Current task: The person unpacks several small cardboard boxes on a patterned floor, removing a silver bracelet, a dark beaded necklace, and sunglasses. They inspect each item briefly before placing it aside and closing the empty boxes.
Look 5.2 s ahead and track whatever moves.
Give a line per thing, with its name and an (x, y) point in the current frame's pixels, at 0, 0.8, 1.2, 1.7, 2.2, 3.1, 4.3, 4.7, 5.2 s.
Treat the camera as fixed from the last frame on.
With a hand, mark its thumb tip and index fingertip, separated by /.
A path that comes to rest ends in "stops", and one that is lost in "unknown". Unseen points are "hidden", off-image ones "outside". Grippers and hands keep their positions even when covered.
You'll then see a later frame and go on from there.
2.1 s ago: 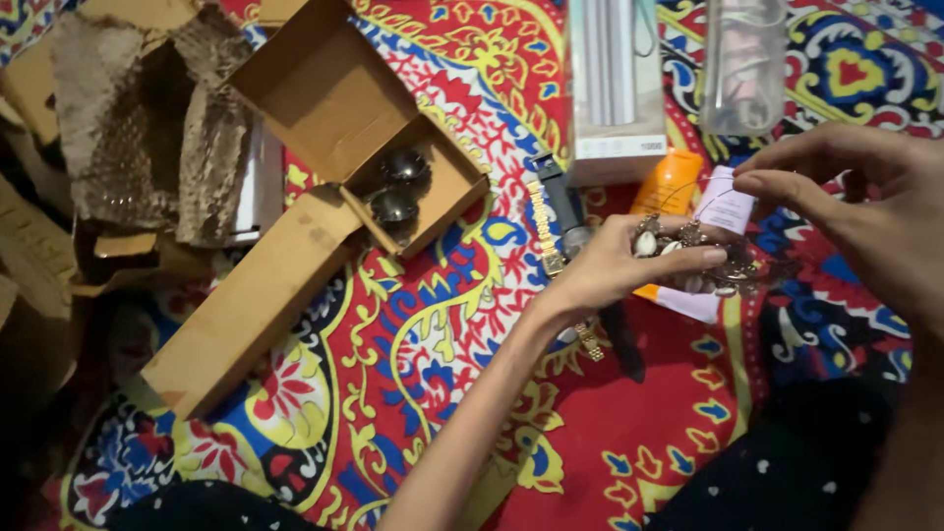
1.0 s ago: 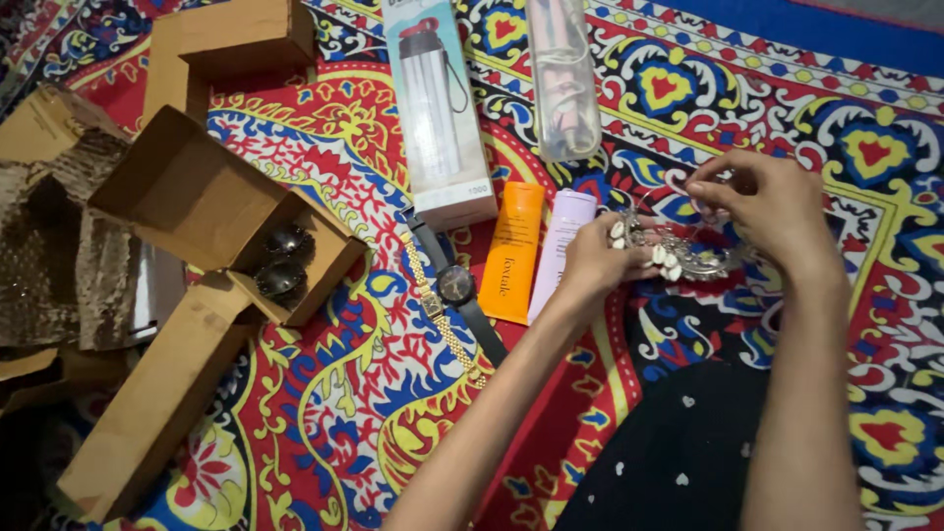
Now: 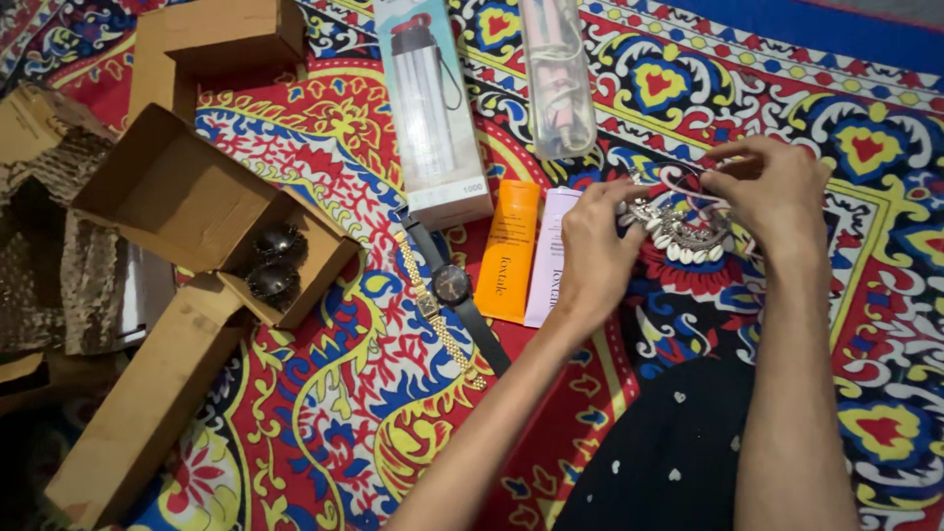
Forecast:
silver necklace with white shells: (681, 239) (709, 213) (709, 213) (709, 213) hidden hidden hidden hidden hidden
small cardboard box with hinged lid: (221, 229) (221, 229) (214, 236) (256, 257) (217, 278) stops
dark bell-shaped dangling earring: (279, 242) (279, 242) (279, 242) (279, 242) (329, 281) (332, 268) (308, 316) (274, 329) (307, 315)
left hand: (639, 228)/(643, 190) (365, 267)/(362, 248) (314, 328)/(314, 290) (307, 331)/(319, 324) (295, 325)/(299, 302) (315, 310)/(322, 297) (291, 318)/(287, 294) (296, 317)/(269, 273) (303, 307)/(228, 246)
right hand: (707, 181)/(714, 159) (417, 230)/(395, 207) (402, 323)/(331, 272) (348, 322)/(366, 313) (379, 328)/(336, 298) (350, 259)/(347, 243) (368, 304)/(369, 288) (341, 306)/(326, 270) (343, 301)/(333, 280)

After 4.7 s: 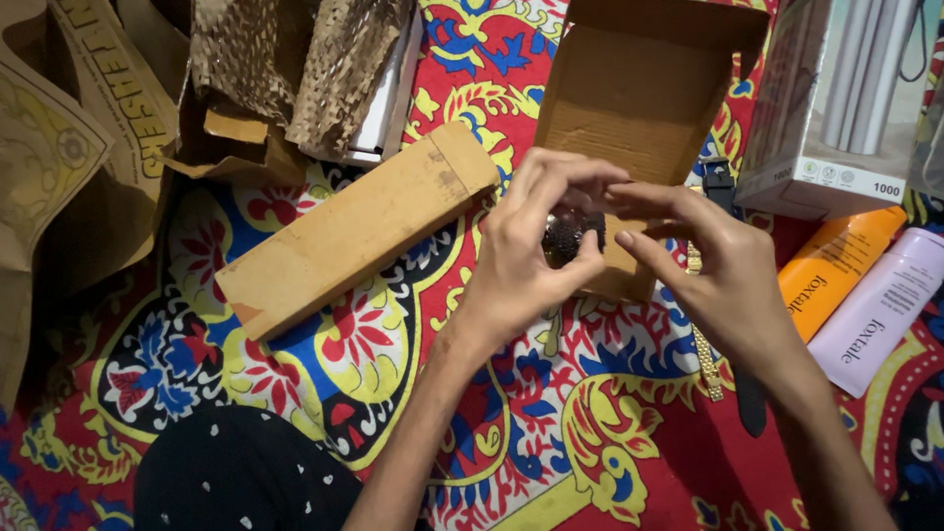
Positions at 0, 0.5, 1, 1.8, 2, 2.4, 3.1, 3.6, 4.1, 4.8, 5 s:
small cardboard box with hinged lid: (627, 153) (627, 153) (627, 153) (627, 153) (627, 153) (627, 153) (627, 153) (627, 153) (589, 137) stops
dark bell-shaped dangling earring: (569, 239) (600, 237) (605, 244) (640, 244) (650, 226) (659, 221) (660, 225) (680, 226) (684, 253) (648, 307) (652, 309)
left hand: (593, 234)/(612, 172) (597, 225)/(582, 114) (593, 201)/(630, 203) (585, 194)/(654, 198) (594, 203)/(644, 182) (597, 209)/(650, 196) (584, 201)/(646, 189) (631, 271)/(661, 233) (589, 257)/(620, 240) (644, 256)/(659, 263) (658, 291)/(664, 270)
right hand: (629, 242)/(626, 191) (638, 238)/(630, 206) (650, 227)/(639, 212) (749, 175)/(737, 180) (759, 167)/(755, 172) (767, 167)/(773, 178) (772, 173)/(773, 187) (784, 169)/(793, 180) (775, 200)/(776, 212) (715, 252)/(709, 254) (703, 249)/(694, 253)

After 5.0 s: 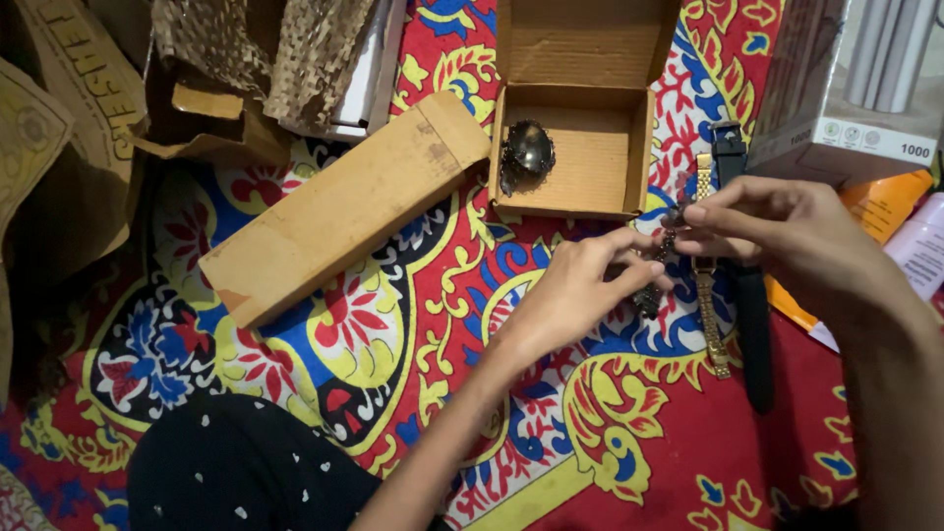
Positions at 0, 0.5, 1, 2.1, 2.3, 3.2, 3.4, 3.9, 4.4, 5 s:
dark bell-shaped dangling earring: (649, 280) (633, 261) (628, 268) stops
dark bell-shaped dangling earring: (527, 152) (527, 152) (527, 152) (624, 135) (603, 121) (649, 183) (675, 183) (664, 270) (640, 253) (701, 183)
left hand: (657, 261)/(663, 239) (681, 271)/(639, 229) (575, 189)/(566, 175) (578, 157)/(587, 137) (562, 148)/(572, 134) (570, 186)/(609, 175) (569, 177)/(610, 136) (602, 162)/(708, 190) (586, 153)/(707, 190) (582, 165)/(653, 150)
right hand: (705, 215)/(696, 220) (681, 210)/(680, 207) (720, 164)/(720, 149) (589, 217)/(604, 162) (630, 189)/(622, 169) (719, 147)/(796, 109) (714, 181)/(785, 126) (732, 170)/(747, 117) (757, 156)/(829, 43) (841, 110)/(937, 14)

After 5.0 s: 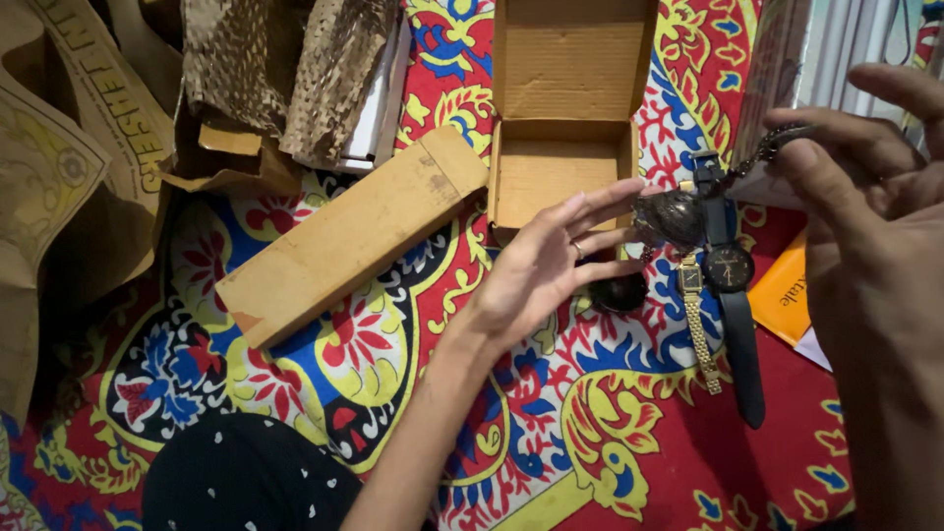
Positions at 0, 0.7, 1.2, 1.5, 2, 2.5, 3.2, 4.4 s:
dark bell-shaped dangling earring: (618, 289) (618, 289) (618, 289) (618, 289) (618, 289) (618, 289) (617, 285) (656, 387)
dark bell-shaped dangling earring: (679, 214) (623, 240) (657, 205) (646, 221) (595, 241) (576, 314) (571, 300) (577, 365)
left hand: (572, 199)/(637, 185) (548, 180)/(613, 163) (548, 180)/(618, 166) (545, 182)/(613, 164) (587, 203)/(628, 176) (615, 273)/(631, 258) (595, 251)/(610, 237) (615, 293)/(627, 302)
right hand: (792, 153)/(864, 75) (712, 207)/(746, 151) (703, 199)/(735, 152) (714, 194)/(749, 151) (655, 236)/(664, 188) (685, 203)/(692, 175) (655, 258)/(657, 246) (648, 330)/(647, 328)

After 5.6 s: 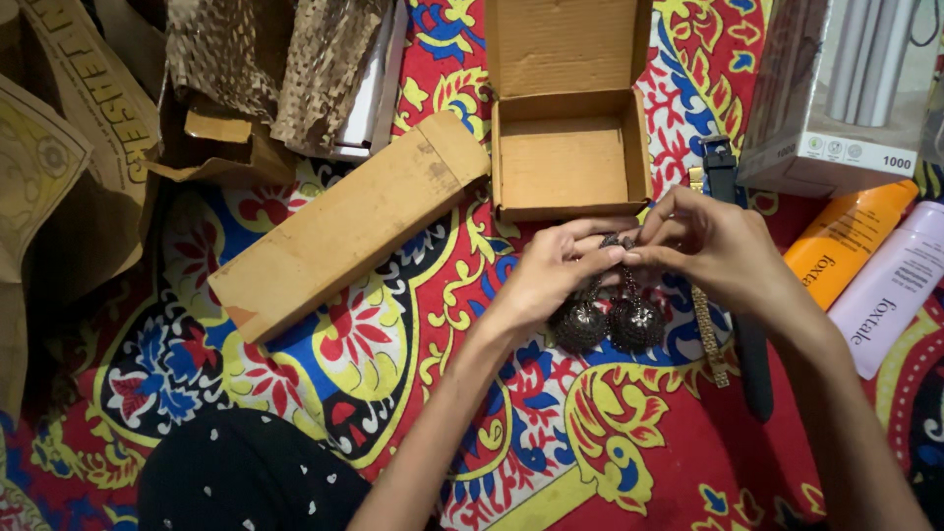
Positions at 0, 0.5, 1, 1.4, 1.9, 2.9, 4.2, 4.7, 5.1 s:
dark bell-shaped dangling earring: (636, 316) (638, 291) (672, 271) (679, 265) (652, 257) (662, 232) (672, 256) (706, 259) (688, 252)
dark bell-shaped dangling earring: (581, 317) (596, 293) (611, 272) (619, 280) (595, 274) (610, 244) (580, 246) (582, 238) (590, 249)
left hand: (617, 249)/(633, 226) (638, 251)/(650, 212) (658, 207)/(670, 159) (622, 180)/(628, 135) (599, 170)/(596, 131) (627, 168)/(654, 110) (588, 160)/(608, 115) (552, 146)/(559, 89) (563, 155)/(556, 75)
right hand: (642, 254)/(651, 240) (659, 227)/(681, 220) (740, 169)/(643, 192) (713, 180)/(623, 217) (708, 180)/(606, 225) (682, 175)/(683, 161) (752, 150)/(752, 159) (766, 144)/(763, 151) (746, 143)/(747, 152)

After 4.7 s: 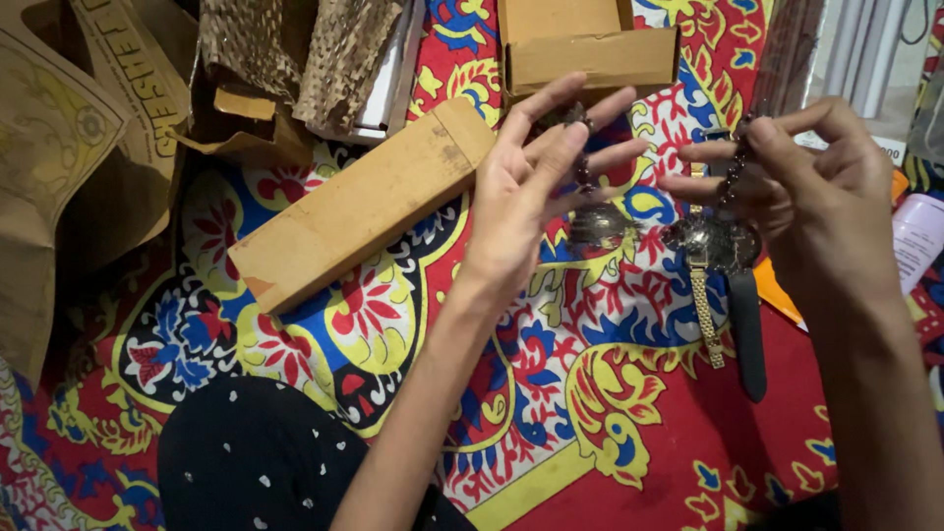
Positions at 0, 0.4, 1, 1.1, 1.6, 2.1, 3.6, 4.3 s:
dark bell-shaped dangling earring: (711, 232) (693, 227) (705, 223) (708, 227) (702, 227) (690, 194) (640, 239) (643, 236)
dark bell-shaped dangling earring: (594, 217) (602, 226) (612, 230) (613, 235) (616, 227) (597, 205) (599, 240) (601, 243)
left hand: (570, 127)/(576, 77) (581, 135)/(575, 64) (584, 139)/(575, 58) (578, 143)/(568, 64) (602, 148)/(594, 72) (609, 152)/(624, 108) (617, 200)/(600, 159) (622, 204)/(593, 144)
right hand: (766, 131)/(764, 138) (748, 131)/(749, 139) (763, 124)/(764, 132) (769, 130)/(767, 138) (762, 133)/(760, 143) (743, 139)/(734, 145) (645, 209)/(639, 176) (645, 202)/(644, 176)

